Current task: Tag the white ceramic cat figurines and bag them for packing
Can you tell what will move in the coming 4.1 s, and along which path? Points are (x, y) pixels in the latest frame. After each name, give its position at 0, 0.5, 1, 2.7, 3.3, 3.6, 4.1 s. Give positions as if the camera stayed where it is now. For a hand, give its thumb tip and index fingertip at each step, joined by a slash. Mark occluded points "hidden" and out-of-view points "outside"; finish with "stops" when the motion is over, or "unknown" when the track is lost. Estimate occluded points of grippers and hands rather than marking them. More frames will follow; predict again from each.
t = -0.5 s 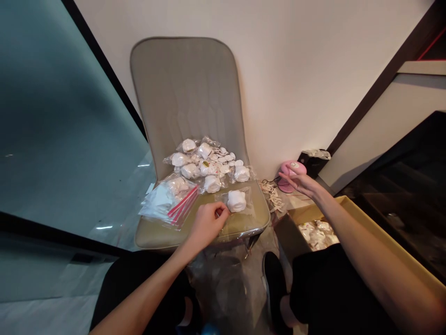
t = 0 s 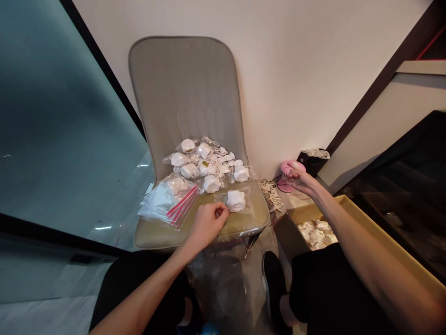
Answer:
left hand: (228, 211)/(229, 217) (228, 211)/(231, 217) (228, 211)/(230, 217) (211, 232)/(213, 238) (217, 230)/(219, 235) (224, 228)/(227, 233) (228, 228)/(231, 233)

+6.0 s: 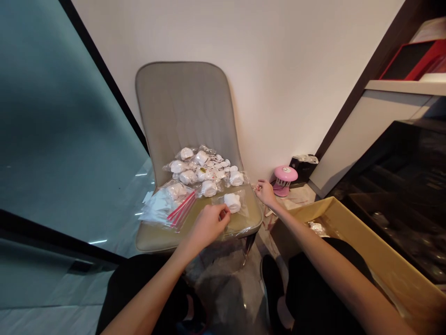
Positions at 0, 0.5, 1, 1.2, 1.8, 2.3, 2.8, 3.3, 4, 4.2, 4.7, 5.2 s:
left hand: (229, 214)/(231, 218) (230, 213)/(232, 217) (223, 211)/(227, 213) (215, 218)/(223, 215) (215, 233)/(220, 230) (216, 238)/(220, 238) (217, 235)/(220, 233) (215, 231)/(220, 231) (216, 225)/(218, 225) (216, 223)/(218, 223) (215, 215)/(216, 216) (215, 208)/(214, 212)
right hand: (257, 190)/(255, 191) (256, 188)/(255, 189) (261, 187)/(258, 181) (261, 200)/(253, 196) (253, 223)/(248, 221) (252, 226)/(249, 227) (250, 227)/(249, 228) (251, 224)/(247, 225) (249, 217)/(244, 215) (248, 213)/(246, 212) (246, 206)/(246, 209) (245, 202)/(246, 206)

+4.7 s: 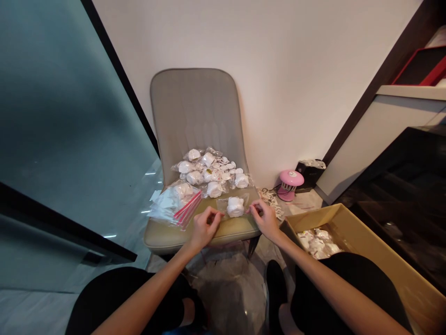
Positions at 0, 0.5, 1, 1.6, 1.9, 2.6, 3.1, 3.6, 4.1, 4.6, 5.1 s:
left hand: (220, 215)/(221, 216) (220, 208)/(219, 212) (221, 203)/(220, 208) (218, 204)/(218, 209) (221, 207)/(219, 214) (221, 206)/(220, 211) (220, 207)/(221, 213) (221, 206)/(220, 212) (223, 209)/(223, 215) stops
right hand: (251, 207)/(251, 211) (250, 204)/(251, 208) (249, 200)/(250, 206) (246, 199)/(245, 206) (245, 201)/(245, 208) (251, 198)/(246, 202) (250, 200)/(245, 205) (254, 196)/(250, 206) (250, 199)/(248, 209) stops

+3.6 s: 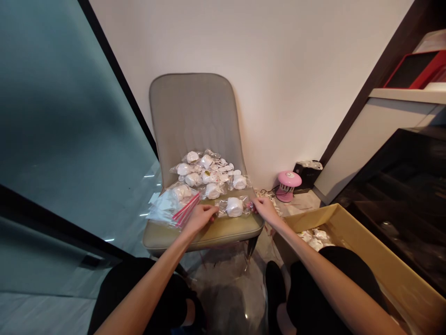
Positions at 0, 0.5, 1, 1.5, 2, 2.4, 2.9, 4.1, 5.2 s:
left hand: (219, 207)/(218, 213) (222, 211)/(221, 216) (221, 212)/(223, 215) (219, 211)/(222, 214) (220, 208)/(222, 215) (216, 206)/(218, 213) (225, 211)/(220, 217) (223, 209)/(220, 212) (219, 204)/(217, 204)
right hand: (251, 197)/(248, 207) (248, 200)/(246, 211) (248, 199)/(244, 209) (248, 200)/(244, 209) (247, 202)/(243, 212) (250, 202)/(246, 209) (245, 203)/(247, 208) (246, 209)/(247, 213) (248, 206)/(248, 207)

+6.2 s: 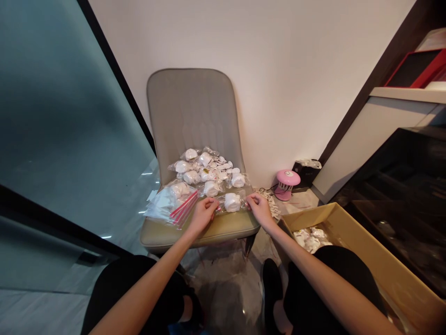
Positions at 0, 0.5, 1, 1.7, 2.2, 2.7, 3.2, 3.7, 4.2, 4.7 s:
white ceramic cat figurine in clear bag: (232, 202) (232, 202) (231, 201) (231, 202) (231, 202) (231, 203) (232, 199) (233, 203) (231, 202) (222, 192)
left hand: (220, 202)/(219, 205) (218, 201)/(218, 205) (216, 201)/(216, 205) (217, 201)/(217, 205) (217, 201)/(217, 205) (220, 205)/(216, 212) (232, 216)/(233, 197) (235, 222)/(229, 202) (235, 212)/(227, 197) (219, 185)/(221, 186)
right hand: (247, 196)/(247, 202) (248, 197)/(247, 201) (249, 203)/(245, 198) (242, 200)/(242, 199) (246, 195)/(244, 201) (241, 198)/(242, 206) (239, 215)/(233, 197) (240, 223)/(240, 201) (241, 210)/(237, 200) (246, 177)/(243, 178)

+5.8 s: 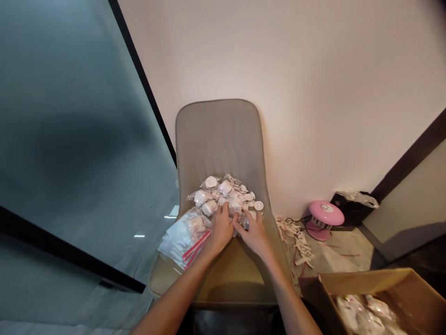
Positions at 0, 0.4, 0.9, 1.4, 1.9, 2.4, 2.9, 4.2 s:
white ceramic cat figurine in clear bag: (235, 205) (234, 207) (227, 208) (228, 206) (229, 206) (231, 206) (235, 204) (250, 203)
white ceramic cat figurine in clear bag: (245, 221) (230, 227) (226, 228) (226, 228) (226, 229) (227, 227) (229, 225) (239, 221)
left hand: (236, 214)/(232, 206) (220, 210)/(209, 193) (217, 228)/(214, 206) (215, 226)/(211, 204) (213, 223)/(210, 204) (209, 215)/(205, 204) (206, 209)/(205, 207) (212, 197)/(211, 199)
right hand: (238, 221)/(244, 209) (237, 220)/(249, 202) (228, 239)/(226, 211) (228, 239)/(225, 214) (227, 238)/(226, 217) (229, 236)/(229, 217) (231, 233)/(232, 215) (239, 227)/(244, 214)

